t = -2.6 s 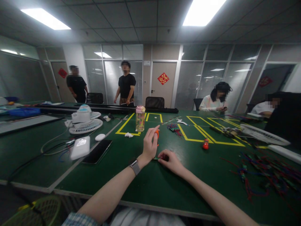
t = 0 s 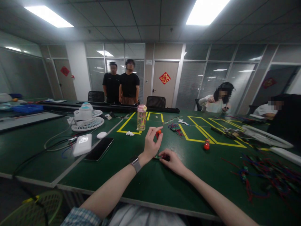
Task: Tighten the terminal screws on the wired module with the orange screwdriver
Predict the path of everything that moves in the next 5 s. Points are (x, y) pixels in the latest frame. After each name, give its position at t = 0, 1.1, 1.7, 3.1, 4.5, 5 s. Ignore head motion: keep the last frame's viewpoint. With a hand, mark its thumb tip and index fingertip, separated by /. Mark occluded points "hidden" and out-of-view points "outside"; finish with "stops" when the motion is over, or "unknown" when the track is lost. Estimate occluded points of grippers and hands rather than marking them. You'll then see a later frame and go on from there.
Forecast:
right hand: (162, 160)/(159, 157) (161, 159)/(159, 158) (161, 159)/(160, 158) (161, 159)/(159, 158) (170, 146)/(168, 149) unknown

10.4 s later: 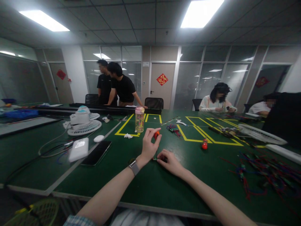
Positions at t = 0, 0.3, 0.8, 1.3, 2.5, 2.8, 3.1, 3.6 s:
left hand: (159, 135)/(160, 129) (155, 134)/(160, 128) (159, 135)/(161, 130) (149, 132)/(151, 128) (124, 144)/(119, 139) (121, 146)/(116, 142) (120, 146)/(115, 143) (143, 133)/(146, 128)
right hand: (159, 160)/(158, 160) (158, 151)/(158, 147) (157, 144)/(156, 143) stops

